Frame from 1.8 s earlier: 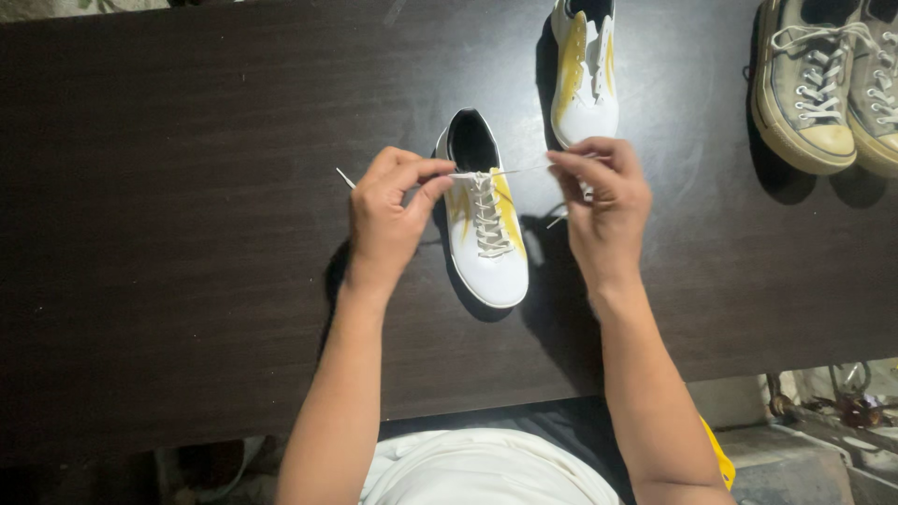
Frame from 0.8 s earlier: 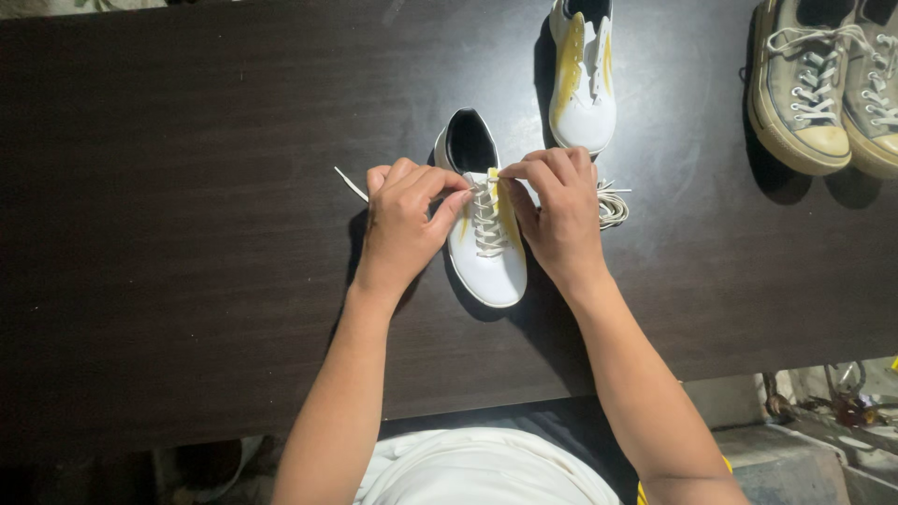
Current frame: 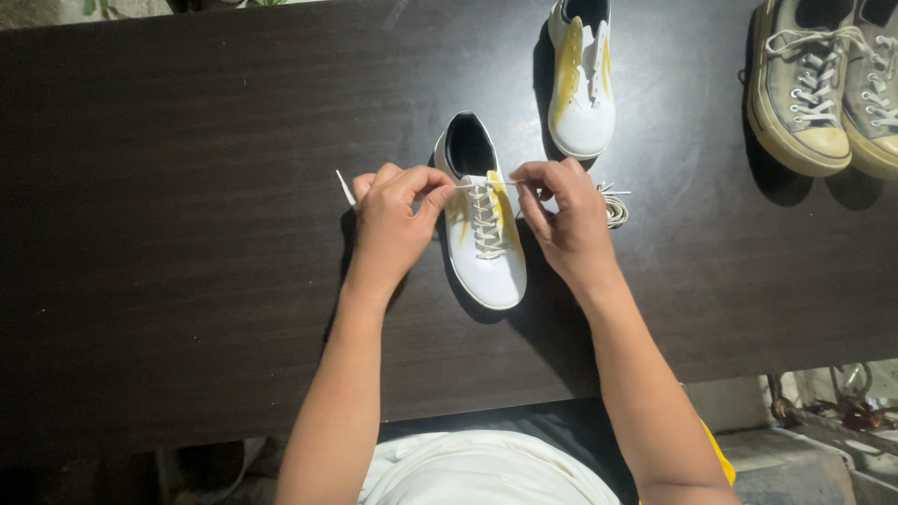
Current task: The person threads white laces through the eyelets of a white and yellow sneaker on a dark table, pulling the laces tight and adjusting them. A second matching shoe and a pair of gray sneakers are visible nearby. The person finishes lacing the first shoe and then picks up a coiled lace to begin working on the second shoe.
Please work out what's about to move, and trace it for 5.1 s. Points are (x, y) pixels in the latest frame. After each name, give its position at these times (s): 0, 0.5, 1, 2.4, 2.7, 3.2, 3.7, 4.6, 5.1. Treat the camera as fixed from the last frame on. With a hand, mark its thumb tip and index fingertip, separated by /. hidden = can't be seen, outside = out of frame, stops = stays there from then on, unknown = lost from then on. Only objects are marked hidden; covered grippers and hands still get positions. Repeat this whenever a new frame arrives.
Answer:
left hand: (452, 189)/(448, 189) (443, 181)/(463, 192) (461, 188)/(470, 171) (480, 199)/(482, 157) (483, 190)/(485, 172) (474, 193)/(481, 185) (471, 199)/(480, 197) (460, 192)/(454, 188) (426, 194)/(424, 198)
right hand: (519, 191)/(520, 175) (537, 186)/(529, 201) (511, 210)/(496, 195) (506, 223)/(481, 189) (507, 212)/(501, 186) (518, 207)/(507, 172) (504, 202)/(483, 175) (519, 188)/(519, 179) (537, 186)/(536, 183)

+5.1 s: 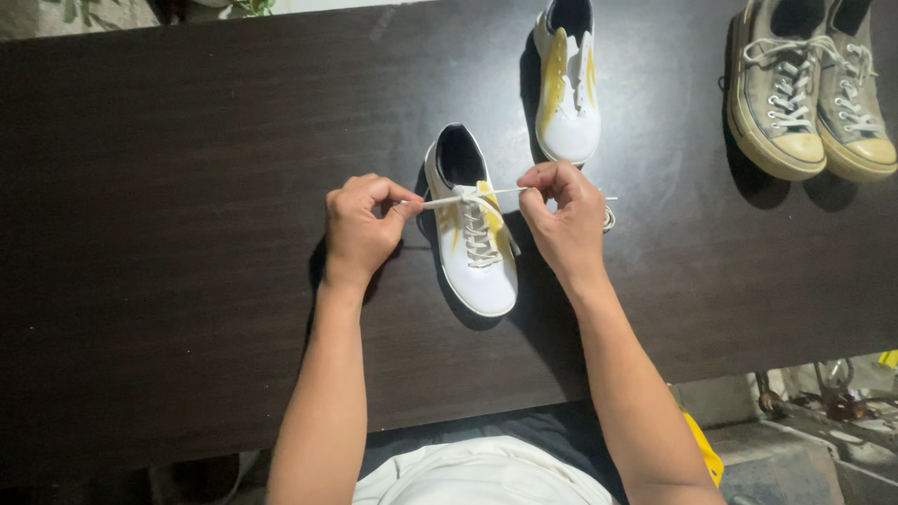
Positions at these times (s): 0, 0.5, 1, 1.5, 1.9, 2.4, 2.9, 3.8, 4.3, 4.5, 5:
white and yellow sneaker: (473, 229) (473, 229) (473, 229) (467, 239) (453, 236) (464, 233) (402, 204) (238, 129) (238, 135) (232, 119) (232, 119)
white shoelace: (473, 209) (476, 203) (470, 204) (215, 96) stops
left hand: (419, 198)/(417, 202) (421, 189)/(418, 191) (414, 185)/(426, 167) (442, 214)/(431, 165) (464, 338)/(413, 211) (479, 335)/(436, 244) (413, 287)/(377, 219) (278, 215)/(230, 159) (279, 216)/(232, 158) (273, 211)/(225, 158) (360, 303)/(293, 256)
right hand: (530, 188)/(528, 186) (538, 181)/(534, 182) (523, 195)/(501, 169) (503, 247)/(492, 177) (493, 329)/(489, 218) (493, 323)/(486, 241) (436, 287)/(426, 210) (286, 219)/(267, 137) (293, 218)/(279, 136) (309, 224)/(308, 160) (442, 314)/(427, 261)

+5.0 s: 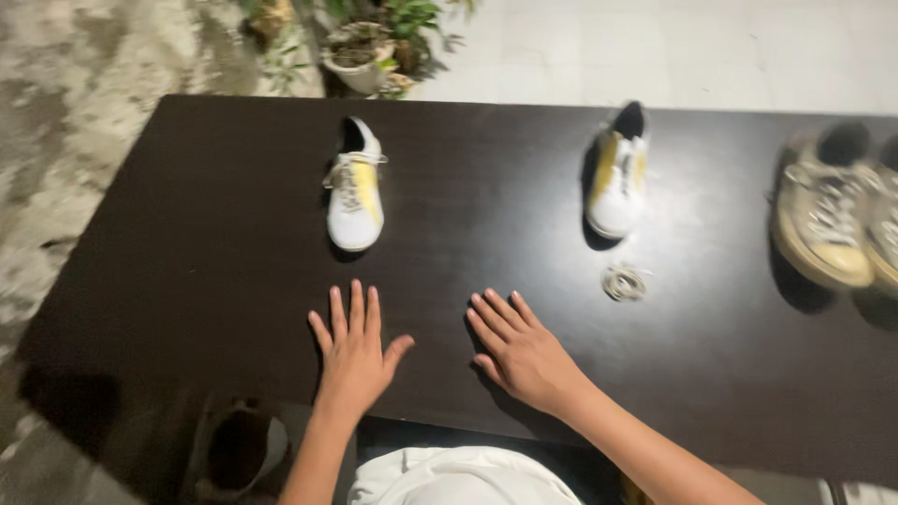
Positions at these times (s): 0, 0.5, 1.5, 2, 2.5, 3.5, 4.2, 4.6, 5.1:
white and yellow sneaker: (617, 175) (617, 175) (589, 197) (522, 249) stops
left hand: (410, 338)/(369, 289) (520, 342)/(499, 276) (565, 287)/(544, 224) (505, 366)/(482, 284) (548, 309)/(560, 285) (611, 258)/(618, 253) (620, 256)/(613, 253) (621, 263)/(623, 257) (635, 276)/(626, 268)
right hand: (477, 358)/(472, 309) (602, 349)/(594, 313) (566, 265)/(584, 221) (508, 328)/(521, 277) (651, 283)/(647, 251) (649, 270)/(651, 253) (653, 271)/(651, 260) (631, 272)/(633, 242) (638, 268)/(634, 257)

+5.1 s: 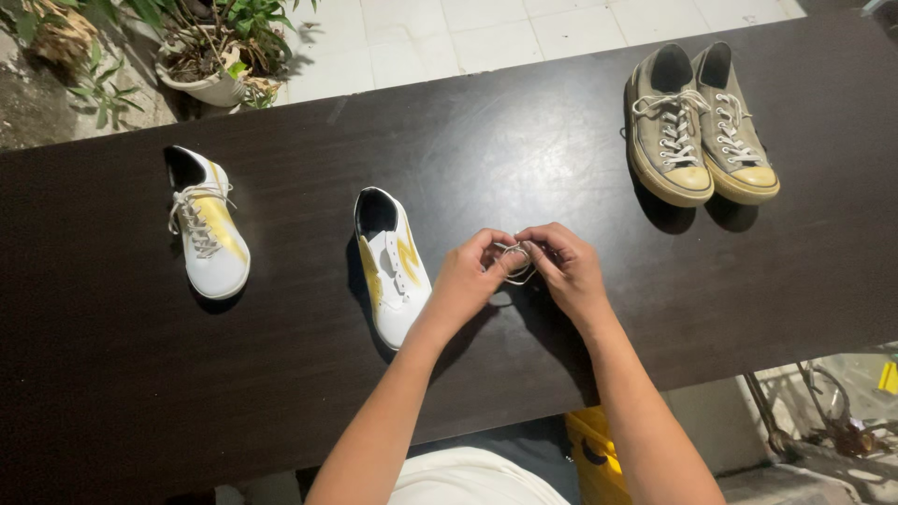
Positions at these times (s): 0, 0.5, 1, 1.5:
white shoelace: (516, 262) (496, 253) (446, 264) (478, 272)
left hand: (521, 256)/(514, 248) (465, 267)/(463, 250) (382, 276)/(384, 267) (478, 278)/(471, 229)
right hand: (525, 245)/(519, 236) (582, 213)/(578, 208) (584, 213)/(579, 210) (524, 256)/(516, 246)

